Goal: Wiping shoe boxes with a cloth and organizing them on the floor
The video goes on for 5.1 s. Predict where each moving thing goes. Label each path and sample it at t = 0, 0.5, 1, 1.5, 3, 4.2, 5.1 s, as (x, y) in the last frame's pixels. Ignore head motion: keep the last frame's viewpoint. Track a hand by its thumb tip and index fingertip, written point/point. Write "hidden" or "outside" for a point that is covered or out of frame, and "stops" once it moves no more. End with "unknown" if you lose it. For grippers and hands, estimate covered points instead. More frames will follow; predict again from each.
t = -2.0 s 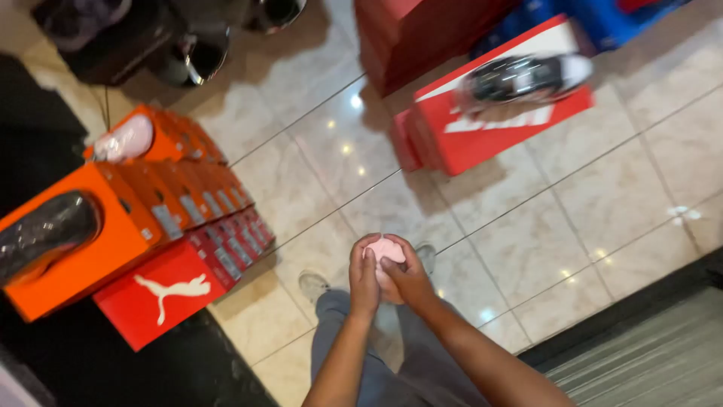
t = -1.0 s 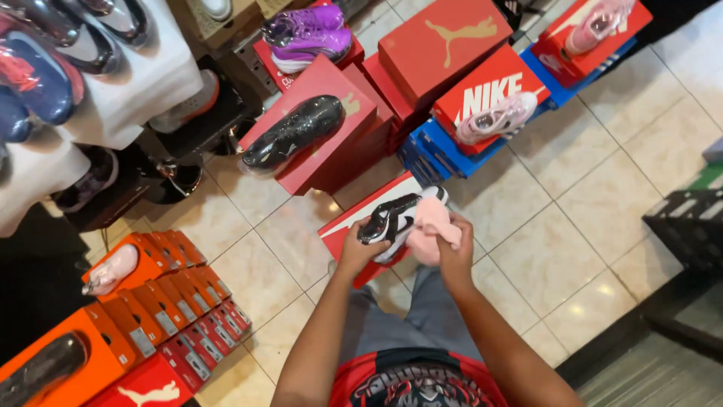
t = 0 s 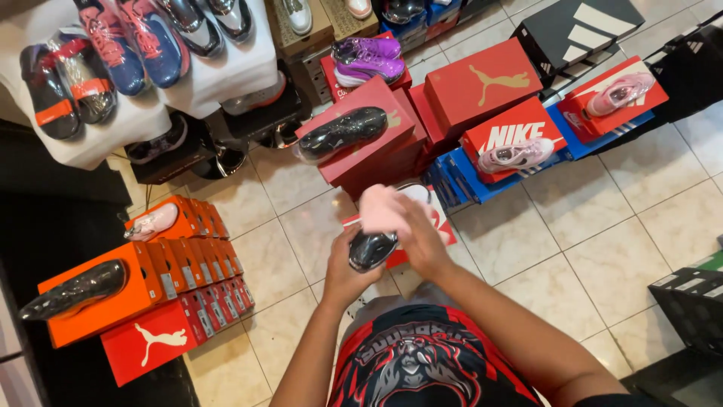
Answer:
pink cloth: (384, 210) (364, 232) (417, 160) (441, 126) (471, 189) (426, 277) (493, 154)
black and white Nike sneaker: (382, 237) (393, 235) (394, 211) (387, 188) (358, 199) (391, 245) (461, 120)
left hand: (385, 265)/(359, 229) (379, 289)/(374, 248) (370, 264)/(339, 220) (349, 227)/(377, 222) (288, 226)/(285, 187) (392, 193)/(372, 172) (475, 108)/(467, 78)
right hand: (397, 232)/(391, 201) (371, 249)/(355, 228) (439, 190)/(417, 180) (415, 188)/(416, 155) (471, 213)/(454, 185) (427, 250)/(402, 251) (501, 139)/(500, 142)

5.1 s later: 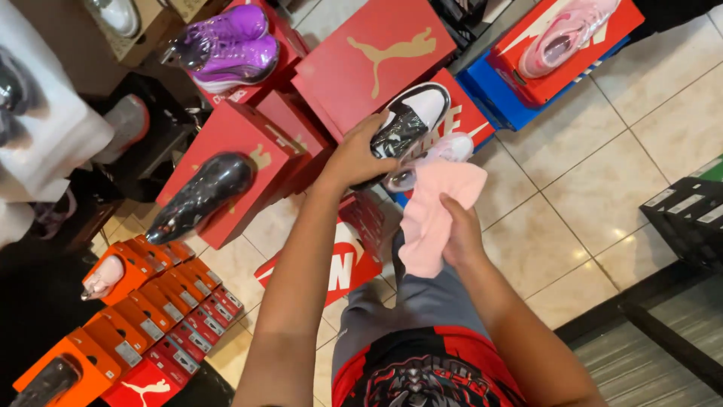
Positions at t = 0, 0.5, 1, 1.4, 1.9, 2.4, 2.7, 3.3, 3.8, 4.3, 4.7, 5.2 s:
pink cloth: (437, 213) (466, 190) (321, 204) (312, 208) (291, 181) (331, 171) (352, 194) (309, 284) (261, 263) (304, 274) (287, 275) (263, 314)
black and white Nike sneaker: (407, 127) (439, 103) (462, 60) stops
red Nike shoe box: (328, 266) (328, 266) (328, 266) (328, 266) (328, 266) (328, 266) (311, 222) (311, 219) (311, 219) (311, 219) (311, 225) (295, 267)
left hand: (401, 167)/(389, 113) (415, 117)/(407, 75) (272, 243)/(257, 246) (277, 234)/(270, 229) (282, 236)/(274, 235) (281, 236)/(276, 236) (275, 233)/(272, 234) (277, 234)/(268, 232) (250, 263)/(248, 254) (288, 265)/(298, 258) (276, 274)/(277, 266) (264, 320)/(263, 305)
right hand: (443, 196)/(447, 189) (468, 200)/(467, 181) (326, 238)/(313, 208) (297, 241)/(281, 225) (266, 219)/(275, 213) (331, 193)/(324, 165) (343, 200)/(357, 188) (313, 277)/(319, 281) (302, 237)/(288, 199) (328, 230)/(299, 187) (310, 223)/(293, 193) (317, 349)/(297, 277)

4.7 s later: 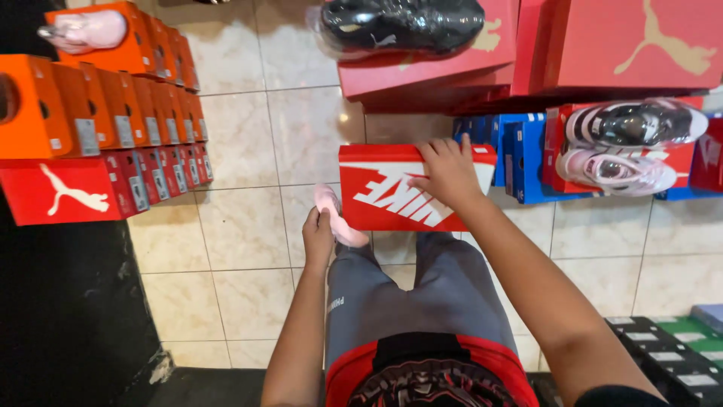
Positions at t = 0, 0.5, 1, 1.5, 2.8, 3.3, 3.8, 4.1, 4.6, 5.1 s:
pink cloth: (337, 219) (360, 262) (399, 243) (388, 246) (489, 253) (508, 284) (673, 260) (682, 157) outside (513, 207)
red Nike shoe box: (416, 189) (424, 234) (418, 233) (421, 243) (433, 194) (458, 231) (663, 180) (682, 91) (700, 82) (701, 53)
left hand: (326, 212)/(328, 203) (366, 271)/(358, 250) (345, 262)/(337, 250) (343, 268)/(341, 251) (364, 191)/(352, 191) (380, 236)/(363, 219) (490, 187)/(470, 170) (554, 111)/(522, 110) (552, 103)/(509, 105) (356, 207)/(356, 202)
right hand: (413, 186)/(417, 144) (404, 332)/(411, 242) (394, 271)/(389, 234) (395, 281)/(385, 251) (476, 227)/(493, 210) (497, 257)/(506, 243) (718, 227)/(716, 197) outside/(720, 109) outside (524, 220)/(532, 196)

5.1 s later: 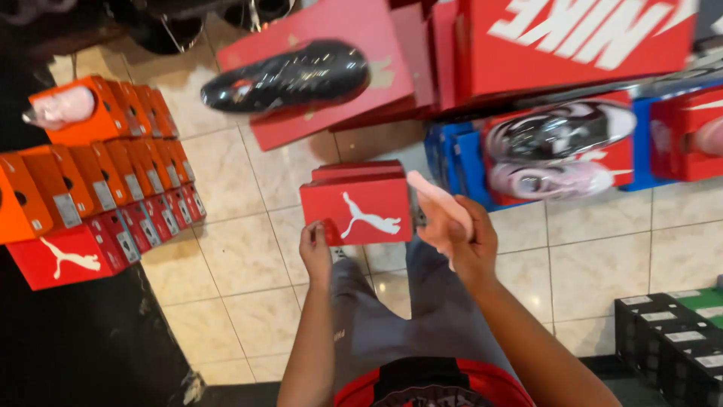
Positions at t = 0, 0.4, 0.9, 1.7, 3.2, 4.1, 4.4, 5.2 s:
pink cloth: (441, 213) (362, 169) (365, 149) (327, 176) (353, 150) (387, 208) (336, 229) (308, 182)
left hand: (320, 226)/(320, 220) (323, 189)/(322, 185) (326, 181)/(314, 176) (325, 189)/(318, 188) (324, 189)/(314, 187) (329, 182)/(319, 182) (328, 184)/(319, 180) (297, 167)/(298, 155)
right hand: (452, 224)/(458, 199) (352, 183)/(358, 159) (366, 169)/(359, 146) (323, 191)/(317, 173) (349, 177)/(345, 154) (396, 194)/(402, 187) (341, 220)/(339, 218) (350, 203)/(359, 160)

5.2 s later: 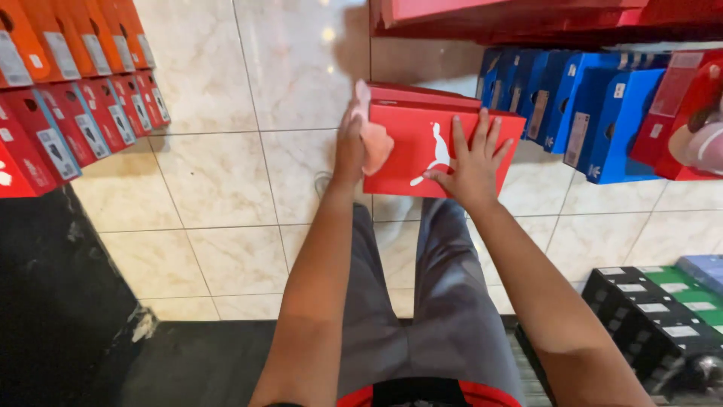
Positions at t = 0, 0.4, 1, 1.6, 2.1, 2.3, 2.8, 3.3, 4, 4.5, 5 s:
pink cloth: (371, 136) (387, 210) (334, 232) (420, 234) (432, 241) (406, 242) (412, 243) (548, 257) (480, 242) (320, 327) (240, 296)
red Puma shoe box: (441, 151) (444, 155) (450, 177) (439, 192) (439, 198) (444, 195) (444, 196) (441, 181) (406, 187) (211, 317) (154, 276)
left hand: (362, 110)/(359, 90) (369, 199)/(374, 198) (305, 243)/(309, 229) (384, 249)/(358, 224) (362, 242)/(363, 226) (366, 244)/(367, 228) (361, 243)/(363, 231) (368, 195)/(361, 190) (310, 210)/(299, 196) (177, 304)/(174, 285) (147, 269)/(151, 259)
right hand: (424, 176)/(454, 118) (437, 171)/(466, 111) (480, 238)/(485, 229) (436, 249)/(430, 210) (438, 255)/(425, 220) (405, 255)/(391, 228) (406, 253)/(405, 246) (520, 223)/(522, 195) (427, 242)/(433, 223) (283, 310)/(301, 281) (211, 279)/(230, 262)

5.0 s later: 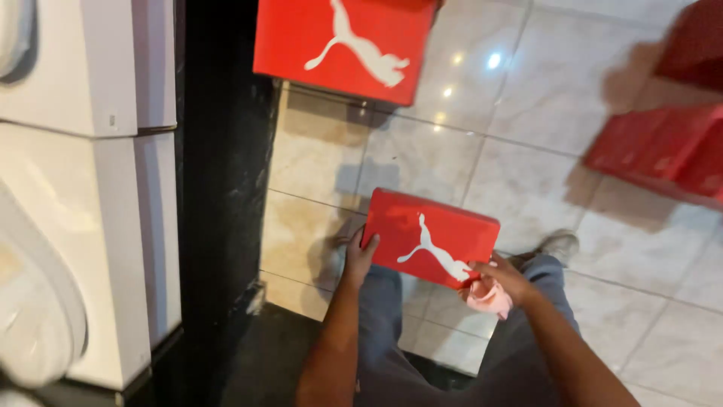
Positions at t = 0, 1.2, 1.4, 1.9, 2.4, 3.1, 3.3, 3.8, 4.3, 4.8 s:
pink cloth: (488, 296) (412, 190) (408, 200) (469, 302) (585, 337) outside outside (719, 120) outside outside
red Puma shoe box: (430, 240) (364, 147) (367, 124) stops
left hand: (380, 233)/(370, 225) (325, 144)/(318, 143) (324, 151)/(310, 146) (464, 290)/(470, 283) (577, 323)/(578, 317) (695, 150)/(648, 126) (695, 126)/(667, 112) (720, 148)/(675, 121) (717, 145)/(697, 115) (717, 139)/(675, 115)
right hand: (467, 266)/(472, 255) (407, 181)/(405, 168) (410, 184)/(409, 179) (481, 317)/(496, 295) (609, 358)/(616, 334) outside (714, 181)/outside outside outside outside

